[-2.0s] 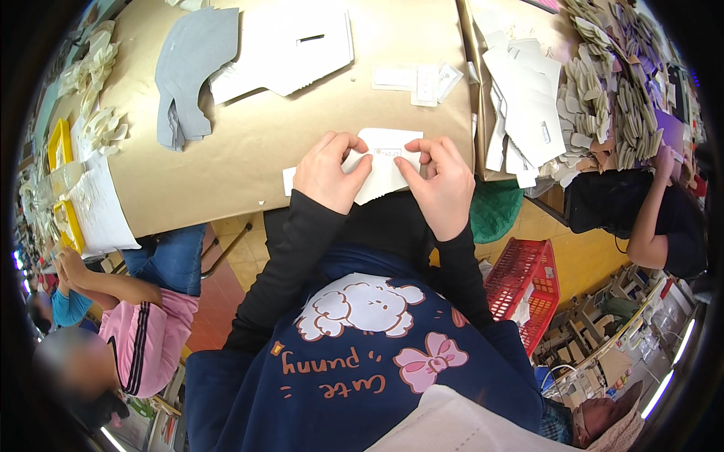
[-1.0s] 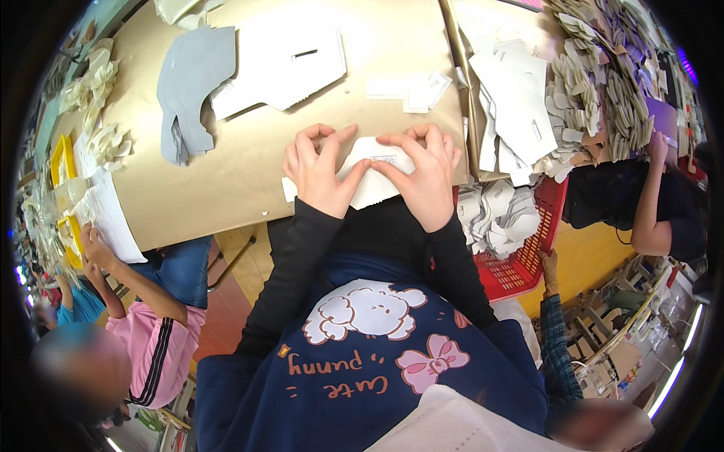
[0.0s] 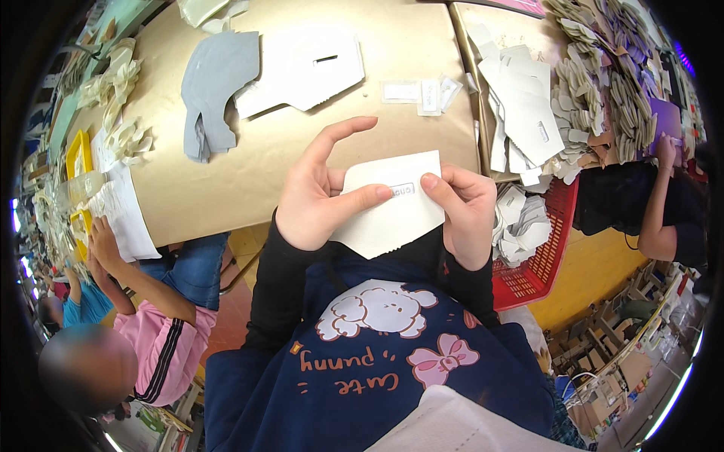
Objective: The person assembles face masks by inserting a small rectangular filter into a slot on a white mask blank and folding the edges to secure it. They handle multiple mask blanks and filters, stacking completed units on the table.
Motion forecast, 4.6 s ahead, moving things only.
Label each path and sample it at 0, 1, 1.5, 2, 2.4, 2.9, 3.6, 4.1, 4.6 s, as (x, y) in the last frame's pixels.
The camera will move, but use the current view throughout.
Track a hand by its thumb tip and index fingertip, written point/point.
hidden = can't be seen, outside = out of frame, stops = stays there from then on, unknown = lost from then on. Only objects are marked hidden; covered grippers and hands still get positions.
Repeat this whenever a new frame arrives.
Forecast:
white slotted mask blank: (387, 206) (357, 151) (357, 146) (355, 145) (352, 183) (375, 218) (407, 186) (387, 166) (389, 170)
small rectangular printed filter: (400, 189) (381, 167) (380, 165) (386, 165) (386, 180) (385, 205) (417, 172) (403, 163) (392, 156)
left hand: (386, 189)/(364, 120) (368, 174)/(369, 163) (362, 174)/(366, 159) (365, 181)/(375, 159) (360, 215)/(374, 196) (366, 211)/(367, 194) (382, 167)/(377, 114) (373, 178)/(382, 151) (374, 180)/(391, 156)
right hand: (420, 175)/(414, 187) (390, 175)/(402, 165) (388, 166)/(407, 161) (401, 171)/(410, 163) (395, 220)/(380, 192) (410, 205)/(411, 203) (443, 175)/(438, 174) (405, 182)/(399, 151) (425, 165)/(422, 153)

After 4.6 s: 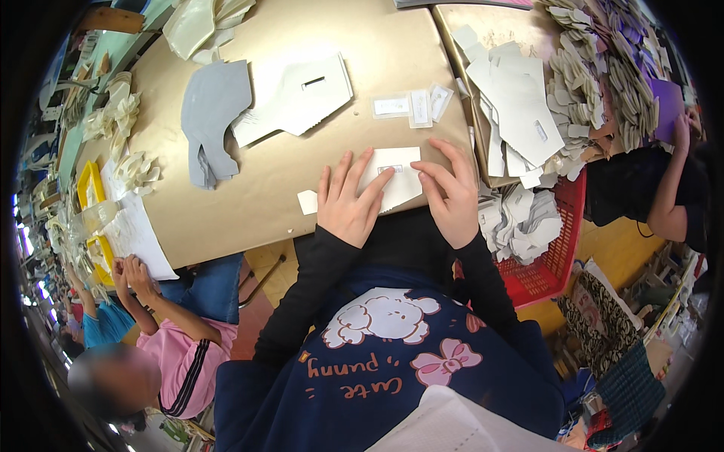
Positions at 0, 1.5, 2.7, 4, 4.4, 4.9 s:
white slotted mask blank: (388, 183) (378, 186) (376, 185) (384, 184) (388, 210) (389, 223)
small rectangular printed filter: (390, 169) (397, 168) (395, 168) (389, 170) (396, 195) (399, 209)
left hand: (375, 193)/(389, 169) (353, 167)/(393, 165) (351, 167)/(391, 166) (366, 183)/(362, 153) (368, 186)/(359, 160) (366, 198)/(349, 170)
right hand: (423, 175)/(419, 164) (416, 183)/(409, 169) (414, 182)/(408, 168) (413, 179)/(420, 151) (410, 195)/(397, 186) (423, 205)/(403, 197)

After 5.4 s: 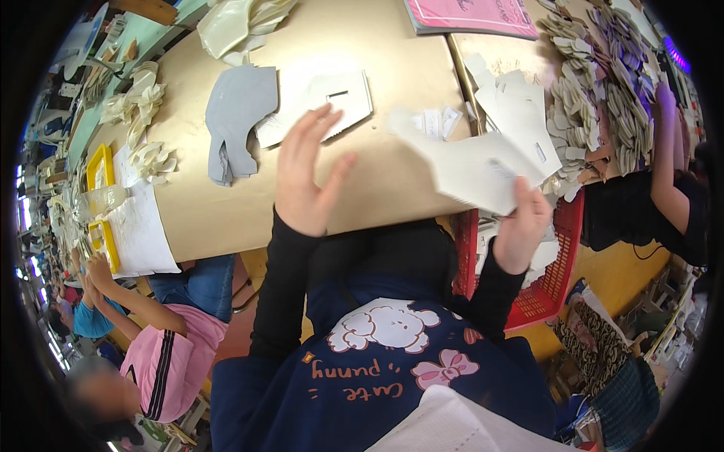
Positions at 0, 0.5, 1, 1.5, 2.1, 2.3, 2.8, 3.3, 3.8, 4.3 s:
white slotted mask blank: (475, 172) (519, 145) stops
white slotted mask blank: (334, 102) (334, 102) (334, 102) (334, 102) (334, 102) (334, 102) (331, 108) (331, 115) (324, 113) (330, 136)
small rectangular printed filter: (500, 168) (530, 149) stops
small rectangular printed filter: (406, 123) (406, 123) (406, 142) (348, 160) (372, 193) (380, 184) (387, 180) stops
small rectangular printed filter: (433, 123) (433, 123) (428, 149) (434, 124) stops
left hand: (347, 153)/(333, 116) (326, 124)/(301, 102) (399, 150)/(383, 102) (348, 169)/(341, 147) (367, 195)/(360, 143) (351, 156)/(339, 116) (329, 119)/(304, 100) (316, 129)/(307, 95) (319, 127)/(295, 104) (307, 144)/(307, 132)
right hand: (516, 181)/(503, 178) (467, 162)/(473, 148) (435, 160)/(438, 162) (448, 142)/(452, 131) (391, 191)/(394, 181) (398, 186)/(404, 184) (396, 208)/(397, 178) (411, 202)/(414, 176) (411, 200)/(414, 176) (425, 196)/(426, 178)

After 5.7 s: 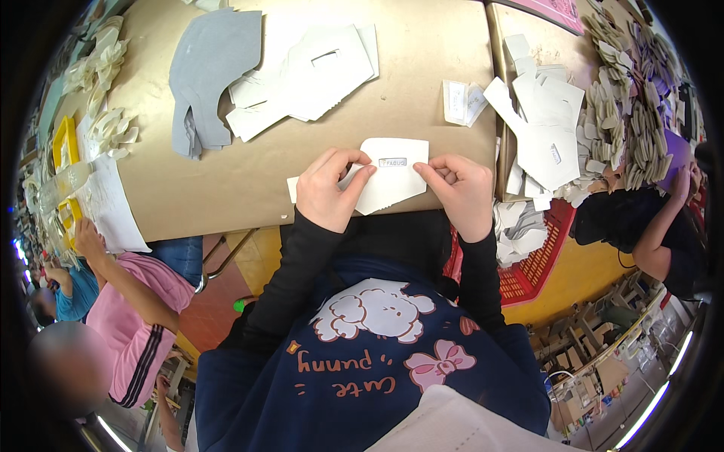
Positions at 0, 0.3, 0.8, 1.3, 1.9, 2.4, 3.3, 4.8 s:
white slotted mask blank: (387, 176) (387, 177) (388, 176) (388, 176) (385, 177) (384, 173) (404, 196) (550, 146)
small rectangular printed filter: (393, 162) (393, 162) (393, 162) (393, 162) (388, 161) (392, 160) (407, 182) (561, 155)
small rectangular printed filter: (455, 102) (455, 102) (455, 102) (455, 102) (455, 102) (455, 102) (455, 102) (376, 142)
small rectangular printed filter: (475, 103) (475, 103) (475, 103) (475, 103) (475, 103) (475, 103) (475, 103) (398, 134)
left hand: (369, 168)/(362, 162) (369, 169)/(364, 164) (368, 167)/(364, 162) (369, 166)/(365, 161) (371, 168)/(362, 160) (375, 165)/(359, 134) (373, 172)/(374, 162) (377, 145)/(384, 139)
right hand: (419, 167)/(430, 170) (419, 167)/(430, 169) (418, 167)/(431, 173) (417, 166)/(430, 175) (413, 171)/(407, 165) (407, 193)/(396, 173) (425, 193)/(424, 180) (407, 144)/(408, 133)

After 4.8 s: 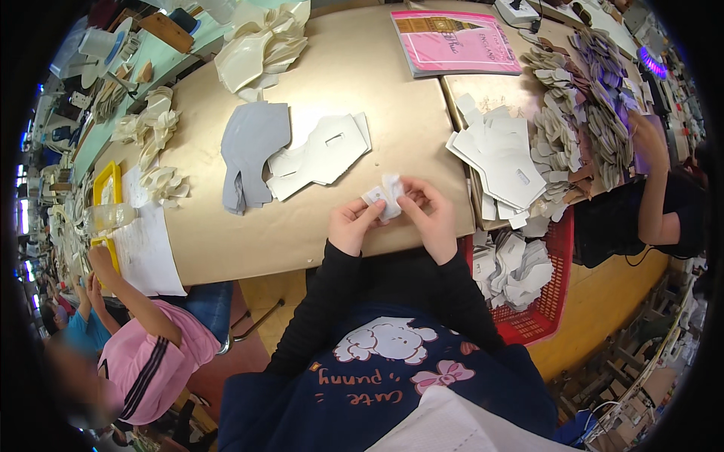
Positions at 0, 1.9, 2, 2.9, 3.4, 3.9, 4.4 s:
white slotted mask blank: (328, 150) (333, 152) (334, 152) (398, 225) (401, 217) stops
small rectangular printed filter: (377, 200) (403, 210) stops
small rectangular printed filter: (393, 192) (407, 152) stops
left hand: (378, 202)/(383, 199) (338, 172)/(311, 150) (336, 174)/(311, 154) (381, 222)/(376, 211) (388, 209)/(385, 199) stops
right hand: (399, 197)/(399, 189) (412, 220)/(417, 199) (409, 224)/(412, 202) (425, 226)/(426, 230) (425, 219)/(429, 224) stops

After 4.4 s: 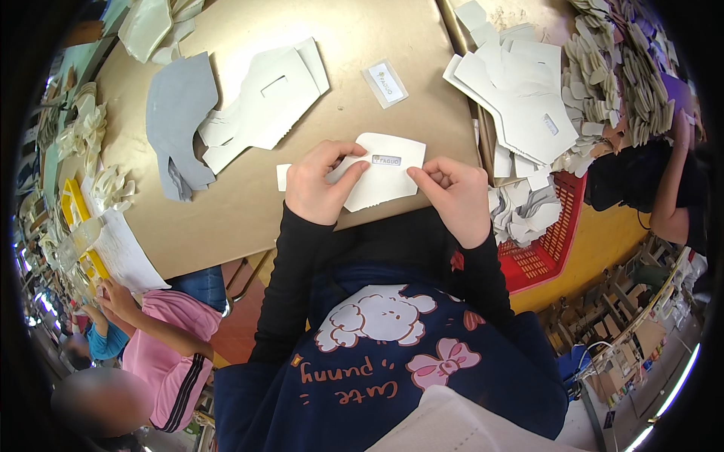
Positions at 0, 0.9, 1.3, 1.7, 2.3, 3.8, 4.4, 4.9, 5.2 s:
white slotted mask blank: (381, 174) (382, 174) (383, 173) (380, 172) (382, 171) (553, 143) stops
white slotted mask blank: (271, 99) (271, 99) (271, 99) (271, 99) (271, 99) (279, 92) (280, 147) (274, 150) (274, 150)
small rectangular printed filter: (386, 160) (386, 160) (386, 158) (385, 159) (386, 158) hidden (561, 145) stops
small rectangular printed filter: (385, 84) (385, 84) (385, 84) (385, 84) (385, 84) (385, 84) (381, 83) (373, 162) (369, 172)
left hand: (363, 163)/(357, 151) (364, 162)/(357, 149) (365, 163)/(360, 150) (361, 161)/(353, 137) (368, 162)/(355, 124) (287, 116)/(246, 95) (251, 156)/(226, 141) (346, 153)/(344, 124) (340, 165)/(350, 149)
right hand: (413, 171)/(423, 178) (411, 172)/(426, 182) (404, 167)/(429, 180) (406, 167)/(415, 168) (402, 188)/(396, 165) (525, 152)/(540, 134) (382, 101)/(387, 83) (392, 169)/(382, 130) (396, 183)/(384, 167)

